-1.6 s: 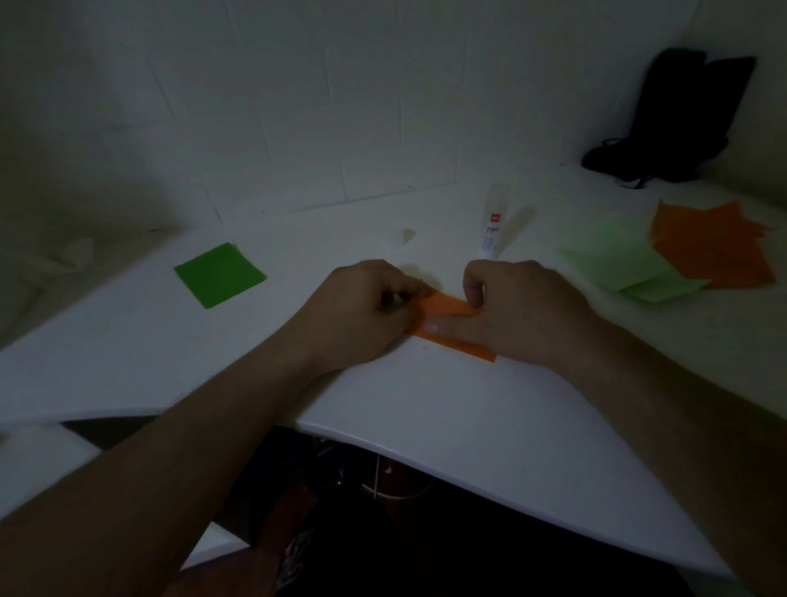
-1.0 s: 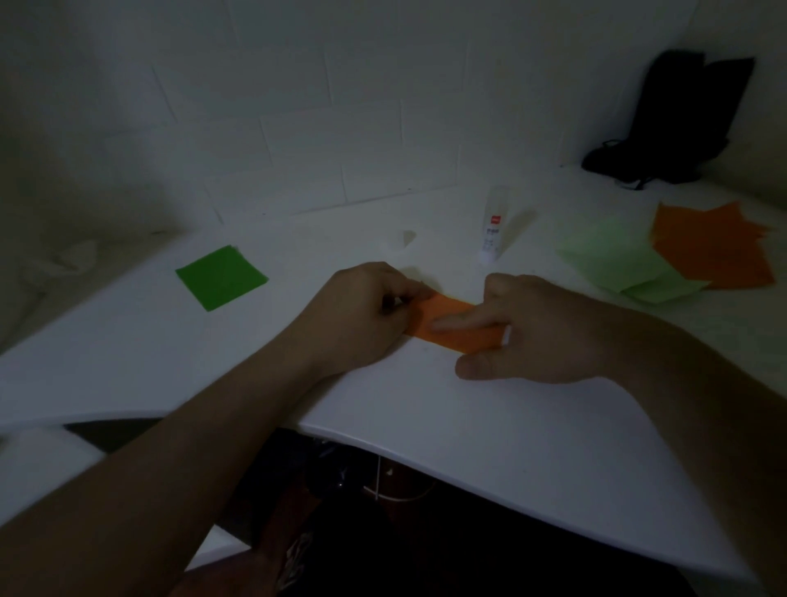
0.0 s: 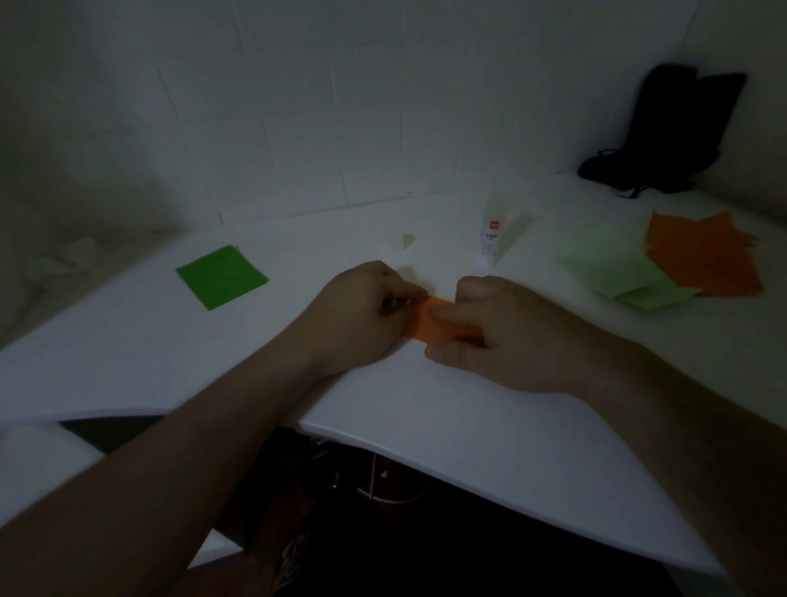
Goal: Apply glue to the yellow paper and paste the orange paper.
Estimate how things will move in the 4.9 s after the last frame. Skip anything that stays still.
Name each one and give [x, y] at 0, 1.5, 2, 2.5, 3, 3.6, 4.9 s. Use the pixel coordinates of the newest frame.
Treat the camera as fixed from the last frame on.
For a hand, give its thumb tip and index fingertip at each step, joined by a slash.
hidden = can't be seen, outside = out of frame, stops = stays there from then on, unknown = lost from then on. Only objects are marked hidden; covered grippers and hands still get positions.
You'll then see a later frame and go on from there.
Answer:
orange paper with yellow backing: [445, 324] [444, 326] [444, 326] [444, 326] [444, 326] [448, 329] [480, 269]
left hand: [408, 305]/[430, 291] [364, 301]/[405, 258] [364, 305]/[406, 262] [432, 301]/[424, 288] [415, 282]/[428, 279] [430, 289]/[427, 285] [417, 215]/[431, 241]
right hand: [427, 346]/[451, 343] [420, 379]/[387, 318] [415, 312]/[409, 312] [471, 268]/[456, 241] [490, 279]/[467, 258] [493, 272]/[472, 248] [488, 251]/[483, 266]

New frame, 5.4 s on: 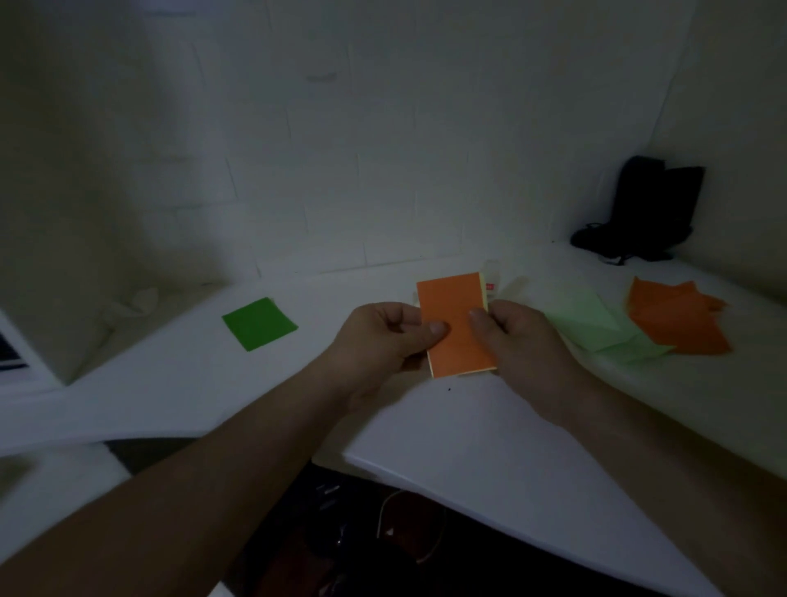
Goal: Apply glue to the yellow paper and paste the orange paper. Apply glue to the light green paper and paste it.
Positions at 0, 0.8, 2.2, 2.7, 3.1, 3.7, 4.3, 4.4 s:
orange paper with yellow backing: [456, 324] [270, 297] [260, 321] stops
creased light green paper: [588, 320] [588, 320] [588, 320] [600, 325] [567, 338] [496, 350] [478, 338] [476, 341]
left hand: [443, 328]/[436, 333] [248, 292]/[234, 281] [547, 338]/[558, 323] [603, 339]/[595, 338] [554, 357]/[537, 359] [473, 352]/[486, 335] [450, 375]/[470, 334] [451, 362]/[467, 342]
right hand: [465, 305]/[465, 333] [290, 303]/[306, 293] [629, 300]/[606, 295] [628, 321]/[601, 303] [582, 328]/[590, 311] [607, 304]/[598, 283] [464, 298]/[475, 289] [475, 291]/[482, 296]

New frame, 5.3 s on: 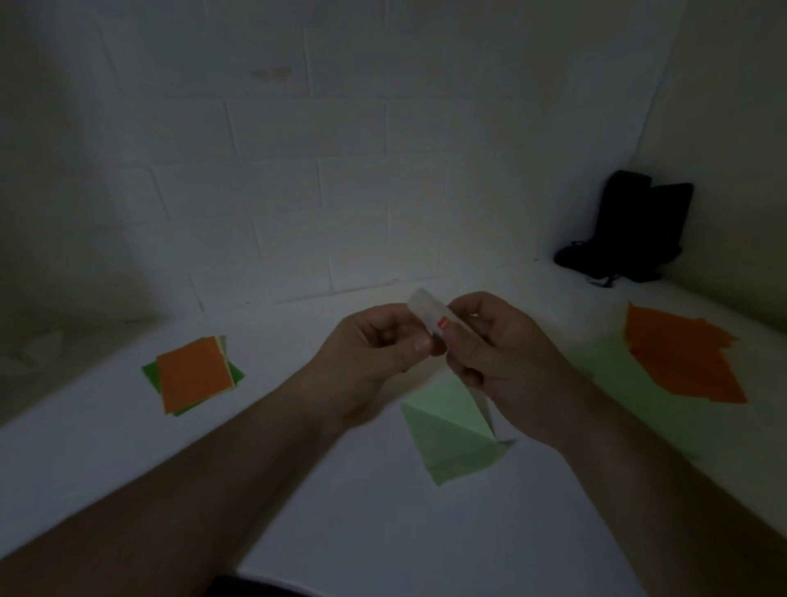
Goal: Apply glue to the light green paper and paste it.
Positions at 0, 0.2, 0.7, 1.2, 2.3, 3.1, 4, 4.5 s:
creased light green paper: [453, 430] [453, 430] [453, 430] [463, 437] [463, 457] [458, 442] [451, 454] [458, 475]
glue stick: [444, 324] [439, 334] [436, 331] [486, 303] [473, 335] [487, 321] [514, 306] [444, 377]
left hand: [428, 346]/[443, 330] [435, 350]/[439, 327] [433, 351]/[434, 342] [429, 423]/[407, 400] [440, 490]/[466, 449] [474, 474]/[476, 461] [450, 470]/[424, 449] [472, 556]/[455, 485]
right hand: [445, 329]/[443, 325] [433, 349]/[439, 336] [433, 328]/[442, 331] [475, 308]/[477, 294] [451, 312]/[461, 331] [469, 300]/[475, 322] [505, 282]/[505, 302] [421, 365]/[439, 379]

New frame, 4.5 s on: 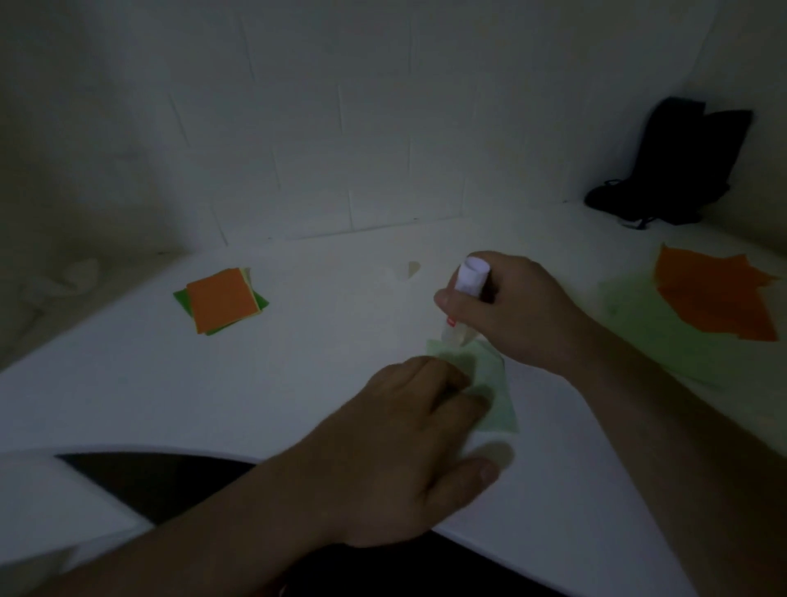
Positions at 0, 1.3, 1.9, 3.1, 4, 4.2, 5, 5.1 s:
glue stick: [464, 302] [472, 273] [449, 301] [479, 300] [464, 292] [454, 302] [478, 277] [466, 298]
left hand: [485, 458]/[470, 403] [509, 453]/[496, 370] [457, 387]/[484, 381] [455, 362]/[408, 323] [456, 360]/[407, 322] [456, 360]/[407, 321] [456, 360]/[402, 315] [456, 359]/[402, 316]
right hand: [441, 291]/[459, 306] [451, 260]/[461, 276] [428, 296]/[443, 291] [455, 300]/[473, 297] [439, 290]/[450, 284] [431, 301]/[447, 301] [454, 266]/[469, 283] [442, 290]/[459, 293]

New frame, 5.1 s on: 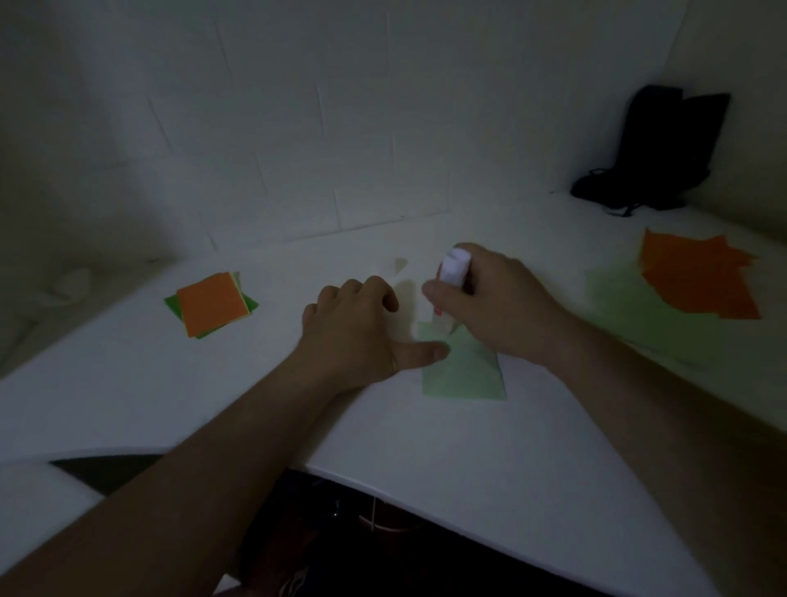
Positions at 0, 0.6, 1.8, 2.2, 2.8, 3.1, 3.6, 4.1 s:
glue stick: [449, 289] [434, 297] [490, 295] [485, 277] [448, 300] [442, 300] [430, 302] [437, 284]
left hand: [443, 350]/[390, 311] [445, 351]/[392, 314] [445, 354]/[413, 323] [445, 353]/[417, 317] stops
right hand: [426, 283]/[442, 284] [414, 295]/[425, 280] [467, 298]/[488, 297] [464, 269]/[482, 275] [426, 297]/[443, 292] [418, 302]/[437, 295] [408, 303]/[420, 289] [415, 278]/[429, 268]

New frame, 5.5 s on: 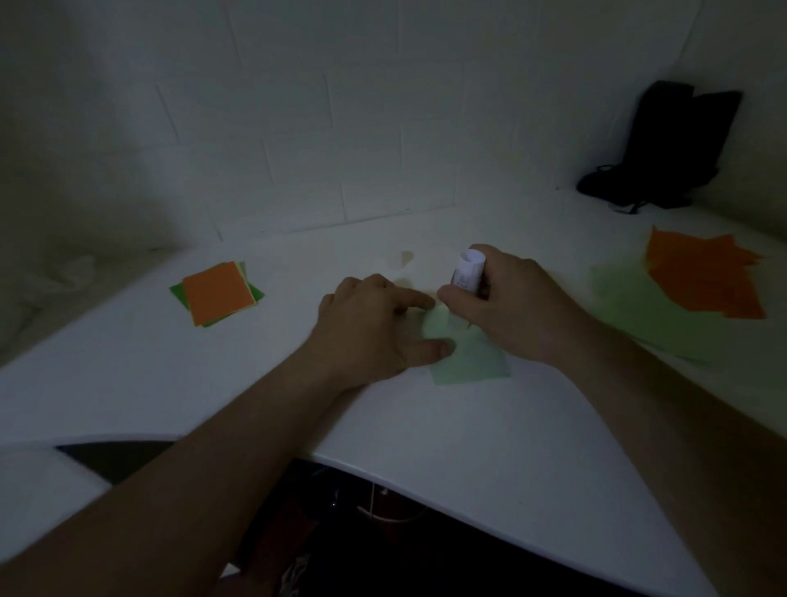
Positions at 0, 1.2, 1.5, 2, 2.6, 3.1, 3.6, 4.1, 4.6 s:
glue stick: [464, 289] [473, 274] [461, 289] [443, 290] [453, 267] [447, 290] [471, 291] [492, 288] [506, 268]
left hand: [452, 347]/[432, 296] [456, 341]/[428, 314] [460, 342]/[431, 313] [461, 352]/[425, 315] [461, 353]/[426, 315] [459, 351]/[425, 318] [460, 353]/[431, 309] stops
right hand: [439, 289]/[460, 280] [449, 269]/[473, 270] [437, 289]/[458, 285] [421, 292]/[440, 289] [435, 260]/[445, 257] [423, 294]/[444, 291] [446, 292]/[468, 287] [467, 289]/[486, 286] [484, 266]/[506, 277]

